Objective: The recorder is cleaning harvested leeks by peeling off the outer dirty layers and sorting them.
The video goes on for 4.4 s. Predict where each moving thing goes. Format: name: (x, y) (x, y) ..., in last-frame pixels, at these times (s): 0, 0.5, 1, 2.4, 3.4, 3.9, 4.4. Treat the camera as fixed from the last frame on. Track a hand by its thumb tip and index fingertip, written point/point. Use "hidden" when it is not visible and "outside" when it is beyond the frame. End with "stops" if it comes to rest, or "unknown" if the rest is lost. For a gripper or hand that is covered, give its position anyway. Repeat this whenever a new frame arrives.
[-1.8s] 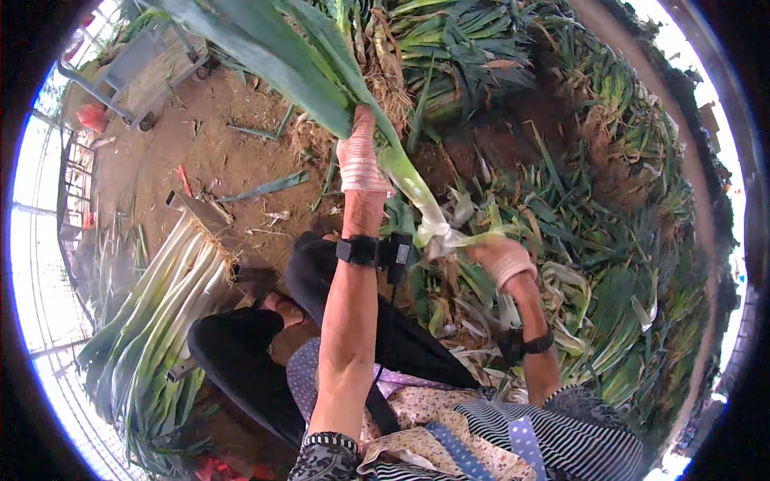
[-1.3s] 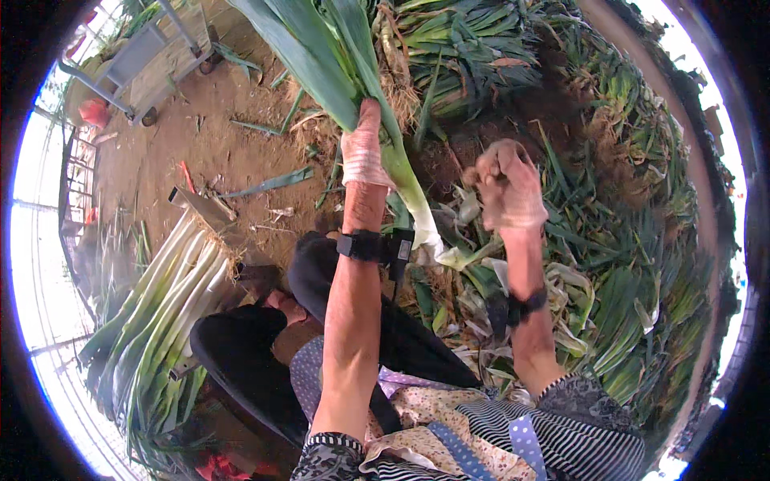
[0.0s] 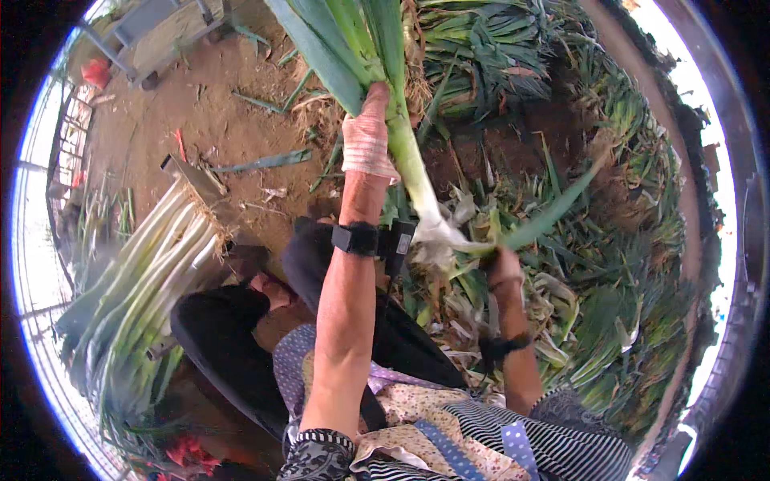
large leek with long white stalk: (392, 118) (379, 131) (386, 130) (345, 145) (327, 145) (318, 137) (334, 130)
left hand: (378, 82)/(386, 85) (340, 78)/(362, 90) (369, 76)/(366, 91) (296, 85)/(301, 98) (286, 103)/(297, 113) (275, 96)/(290, 107) (261, 92)/(295, 90)
right hand: (486, 261)/(486, 248) (498, 263)/(512, 247) (450, 228)/(450, 216) (457, 298)/(459, 271) (564, 381)/(571, 359) (463, 245)/(489, 205) (479, 270)/(480, 261)

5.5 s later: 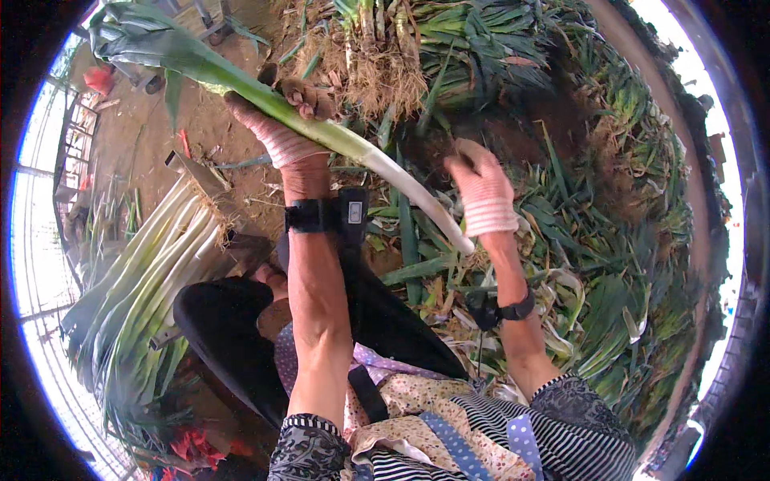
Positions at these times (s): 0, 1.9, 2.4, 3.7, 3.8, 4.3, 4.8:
large leek with long white stalk: (315, 127) (330, 148) (334, 151) (338, 137) (341, 136) (341, 143) (340, 134)
left hand: (222, 102)/(278, 84) (230, 107)/(296, 75) (232, 91)/(292, 69) (251, 62)/(294, 61) (256, 61)/(297, 63) (256, 71)/(280, 78) (250, 69)/(292, 70)
right hand: (452, 160)/(460, 147) (438, 230)/(433, 227) (482, 281)/(477, 277) (467, 278)/(470, 271) (472, 291)/(475, 277) (452, 235)/(462, 216) (457, 238)/(451, 225)

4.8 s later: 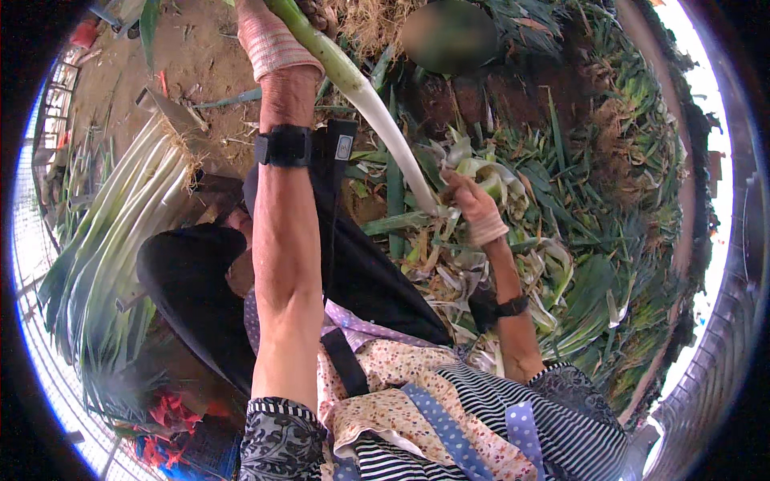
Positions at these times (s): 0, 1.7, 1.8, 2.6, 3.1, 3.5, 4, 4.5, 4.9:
large leek with long white stalk: (331, 60) (325, 73) (327, 71) (342, 76) (341, 85) (354, 85) (340, 76) (293, 37) (239, 31)
left hand: outside (254, 14)/(274, 26) (265, 12)/(276, 25) (284, 4)/(290, 16) (288, 12)/(291, 30) (307, 22)/(307, 28) (286, 14)/(293, 20) (215, 20)/(278, 3) (180, 33)/(227, 14)
right hand: (451, 191)/(445, 176) (544, 232)/(564, 211) (552, 235)/(569, 216) (520, 205)/(524, 194) (477, 225)/(490, 193) (479, 233)/(478, 223) (540, 249)/(546, 235) (470, 198)/(490, 173) (526, 214)/(537, 202)

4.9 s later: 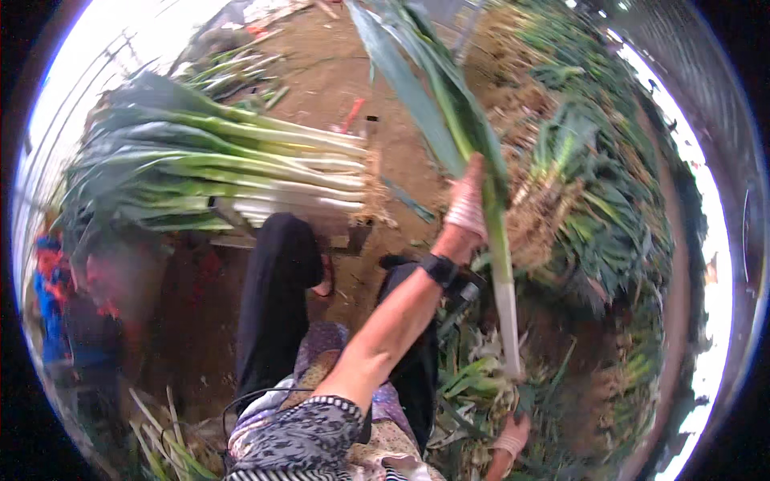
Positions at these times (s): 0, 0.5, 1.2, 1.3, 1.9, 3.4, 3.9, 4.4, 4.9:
large leek with long white stalk: (491, 192) (482, 180) (211, 66) (211, 104) (230, 139) (385, 193) (338, 196) (342, 186) (343, 165)
left hand: (473, 155)/(490, 170) (489, 177)/(497, 181) (173, 43)/(191, 46) (175, 86)/(187, 93) (229, 142)/(226, 129) (350, 148)/(388, 147) (279, 135)/(314, 125) (286, 133)/(319, 125) (280, 141)/(322, 133)
right hand: (508, 413)/(520, 410) (498, 289)/(522, 267) (370, 160)/(371, 137) (353, 165)/(350, 146) (355, 174)/(351, 157) (582, 249)/(589, 251) (562, 474)/(575, 478) (512, 337)/(546, 315) (390, 270)/(406, 222)

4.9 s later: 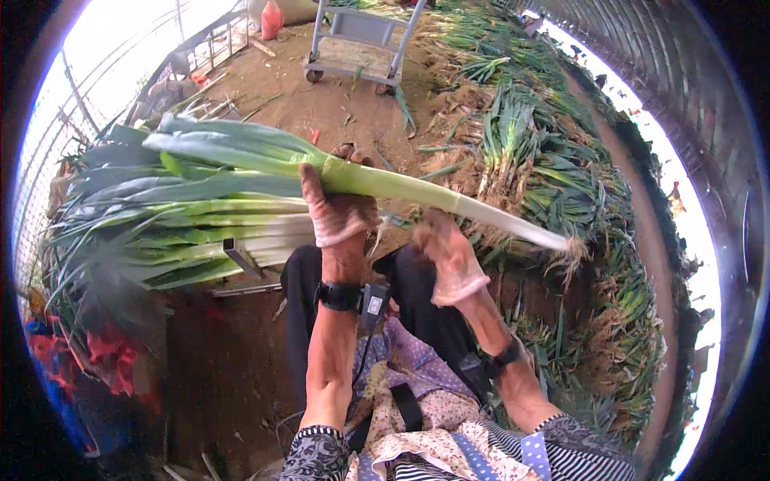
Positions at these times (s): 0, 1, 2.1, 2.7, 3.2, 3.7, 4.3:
large leek with long white stalk: (361, 179) (371, 191) (200, 162) (213, 193) (212, 192) (231, 184) (231, 184)
left hand: (303, 167)/(337, 156) (298, 167)/(321, 160) (158, 151)/(165, 156) (194, 198)/(192, 176) (192, 196)/(187, 178) (248, 213)/(239, 209) (241, 221)/(235, 207)
right hand: (423, 253)/(419, 216) (555, 327)/(581, 310) (350, 174)/(343, 158) (347, 193)/(350, 190) (364, 171)/(362, 163) (495, 257)/(492, 256) (473, 306)/(473, 307)

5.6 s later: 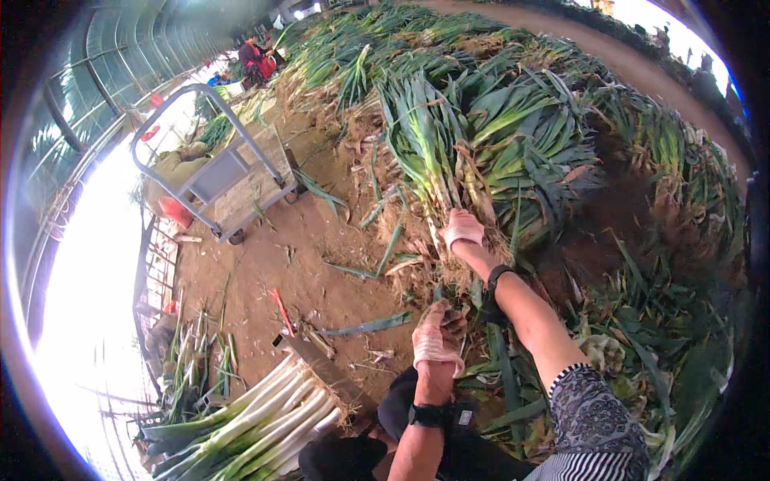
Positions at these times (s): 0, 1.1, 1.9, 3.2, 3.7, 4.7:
leek with dirty brown outer skin: (436, 180) (526, 275) (501, 280) (515, 274) (508, 311) (483, 340)
left hand: (438, 304)/(444, 303) (496, 287)/(503, 298) (607, 361)/(596, 347) (491, 297)/(502, 308) (472, 299)/(512, 291) (420, 321)/(486, 322)
right hand: (444, 229)/(457, 218) (588, 369)/(605, 340) (565, 376)/(563, 364) (605, 388)/(610, 375) (601, 406)/(614, 381) (583, 346)/(579, 337)

